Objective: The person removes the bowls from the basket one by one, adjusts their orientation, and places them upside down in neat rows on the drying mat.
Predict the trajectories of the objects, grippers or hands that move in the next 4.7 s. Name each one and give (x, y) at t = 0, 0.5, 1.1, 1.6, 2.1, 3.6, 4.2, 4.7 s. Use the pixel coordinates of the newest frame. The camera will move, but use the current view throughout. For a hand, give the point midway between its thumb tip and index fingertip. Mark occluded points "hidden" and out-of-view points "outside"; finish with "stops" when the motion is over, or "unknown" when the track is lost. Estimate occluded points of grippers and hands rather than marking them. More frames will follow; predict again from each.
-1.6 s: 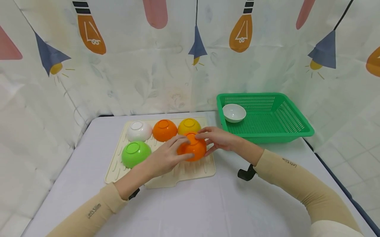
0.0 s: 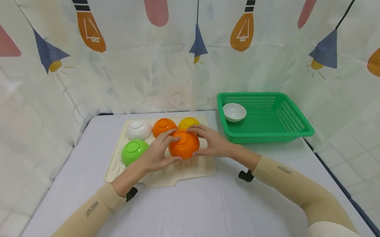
orange plastic bowl: (184, 144) (172, 148) (165, 153) stops
left hand: (174, 150) (162, 153) (154, 157) (154, 154) (129, 132) (106, 149) stops
right hand: (182, 144) (169, 150) (161, 153) (166, 151) (184, 143) (240, 100) (237, 110) (241, 107)

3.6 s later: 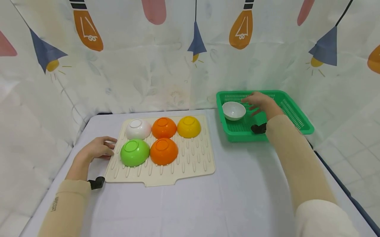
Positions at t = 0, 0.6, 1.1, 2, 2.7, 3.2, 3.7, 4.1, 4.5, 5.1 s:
white plastic bowl: (234, 111) (233, 111) (234, 109) (230, 95) (200, 122) (193, 129) (190, 132) (189, 133) (189, 134) (189, 136)
left hand: (105, 149) (105, 150) (105, 149) (106, 149) (106, 149) (104, 137) (147, 127) (165, 128) (169, 129) (170, 131)
right hand: (240, 99) (237, 108) (240, 105) (236, 93) (206, 116) (199, 123) (195, 126) (195, 128) (194, 129) (193, 125)

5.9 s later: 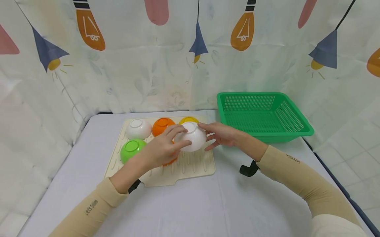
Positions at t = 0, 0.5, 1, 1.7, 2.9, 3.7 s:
white plastic bowl: (192, 136) (191, 140) (192, 140) (189, 140) (187, 143) (192, 148)
left hand: (177, 146) (181, 150) (183, 149) (183, 144) (179, 147) (184, 151)
right hand: (190, 129) (191, 132) (192, 132) (191, 133) (187, 144) (191, 149)

